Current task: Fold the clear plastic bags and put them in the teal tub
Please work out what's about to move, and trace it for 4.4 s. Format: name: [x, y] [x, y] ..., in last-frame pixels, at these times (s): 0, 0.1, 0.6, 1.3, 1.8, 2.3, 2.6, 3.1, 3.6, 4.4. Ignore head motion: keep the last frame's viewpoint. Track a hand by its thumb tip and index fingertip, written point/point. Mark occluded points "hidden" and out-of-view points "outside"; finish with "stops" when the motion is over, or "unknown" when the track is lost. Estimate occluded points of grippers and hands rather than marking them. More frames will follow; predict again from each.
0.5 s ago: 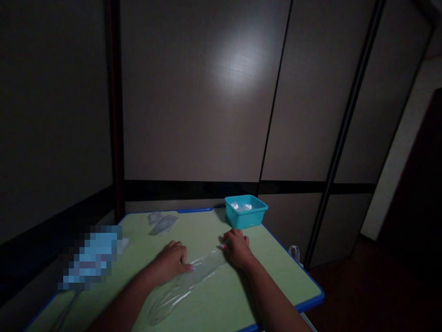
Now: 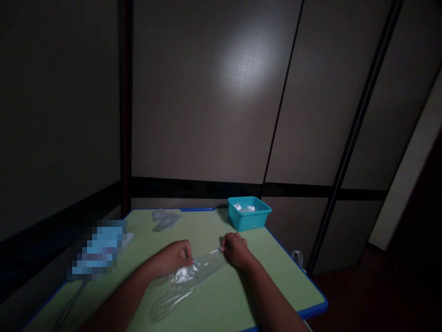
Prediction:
flattened clear plastic bag: [190, 277] [192, 276] [193, 270] [196, 261] [198, 258] [202, 259] [203, 258] [205, 260] [201, 259] [201, 258]
left hand: [194, 260]/[191, 258] [194, 263]/[190, 260] [190, 256]/[184, 258] [186, 253]/[178, 257] [171, 250]/[167, 251] [201, 262]/[202, 235] [200, 269]/[203, 240] [200, 266]/[207, 248] [193, 256]/[199, 241] unknown
right hand: [224, 249]/[224, 245] [225, 248]/[226, 247] [223, 243]/[224, 241] [226, 239]/[228, 241] stops

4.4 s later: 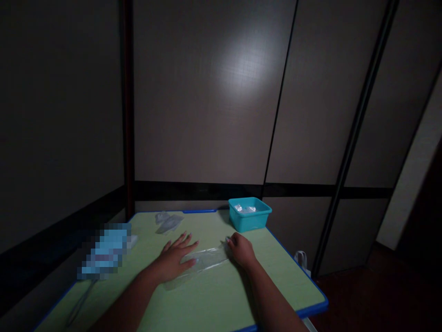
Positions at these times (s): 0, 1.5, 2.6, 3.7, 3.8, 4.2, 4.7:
flattened clear plastic bag: [202, 260] [207, 258] [209, 258] [203, 261] [201, 261] [196, 264] [190, 266]
right hand: [229, 240]/[232, 243] [231, 242]/[233, 244] [221, 249]/[220, 234] stops

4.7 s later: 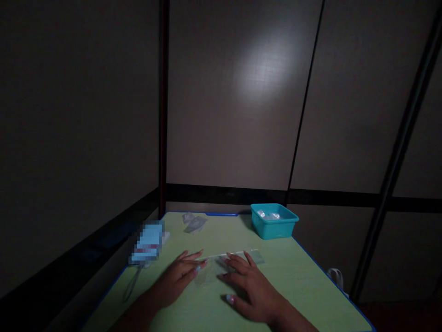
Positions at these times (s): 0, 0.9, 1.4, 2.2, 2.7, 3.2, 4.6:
flattened clear plastic bag: [218, 266] [228, 262] [230, 260] [222, 260] [226, 260] [227, 261] [221, 262]
left hand: [200, 269]/[208, 262] [187, 248]/[195, 238] [198, 267]/[202, 258] [197, 266]/[199, 267] [200, 280]/[205, 272] [189, 277]/[202, 271] [198, 263]/[195, 265]
right hand: [232, 299]/[221, 276] [196, 313]/[191, 287] [204, 286]/[197, 276] [221, 279]/[215, 262] [224, 282]/[212, 262] [224, 280]/[211, 263] [223, 277]/[217, 260]

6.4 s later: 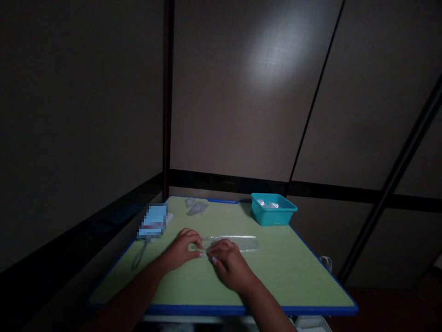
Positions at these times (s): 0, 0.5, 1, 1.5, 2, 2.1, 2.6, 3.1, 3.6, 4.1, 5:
flattened clear plastic bag: [225, 241] [220, 241] [226, 240] [219, 244] [216, 241] [216, 242] [214, 241] [214, 242] [228, 242] stops
left hand: [203, 255]/[201, 248] [202, 248]/[201, 248] [202, 246]/[201, 248] [203, 244]/[202, 246] [203, 239]/[201, 242] [202, 238]/[200, 241] [200, 237]/[198, 240] [198, 235]/[199, 235] [204, 245]/[209, 237] [206, 250]/[211, 238] [197, 242]/[204, 228]
right hand: [215, 261]/[207, 257] [222, 249]/[220, 248] [222, 251]/[215, 251] [219, 233]/[217, 225] [214, 250]/[211, 227] [214, 249]/[211, 228] [211, 245]/[211, 225] unknown

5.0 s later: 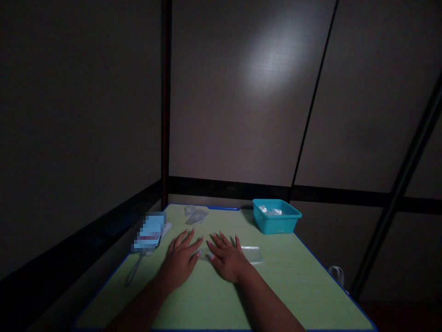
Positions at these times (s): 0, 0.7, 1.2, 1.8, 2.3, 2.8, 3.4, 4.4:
left hand: [196, 254]/[203, 238] [197, 254]/[204, 239] [198, 254]/[199, 254] [197, 252]/[197, 252] [206, 261]/[210, 254] [204, 262]/[207, 264] [203, 259]/[201, 271] [202, 268]/[205, 263]

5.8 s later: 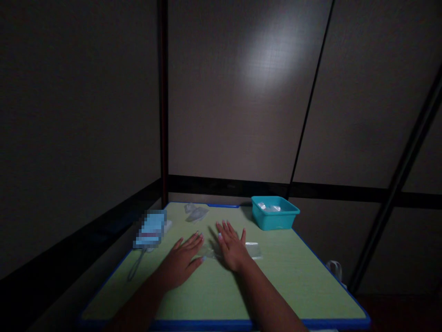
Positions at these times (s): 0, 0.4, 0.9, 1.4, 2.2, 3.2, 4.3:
flattened clear plastic bag: [221, 251] [226, 251] [222, 250] [225, 251] [235, 251] [235, 249] [230, 245]
right hand: [221, 236]/[217, 223] [238, 224]/[237, 214] [226, 239]/[227, 225] [245, 233]/[247, 232] [248, 245]/[252, 239] unknown

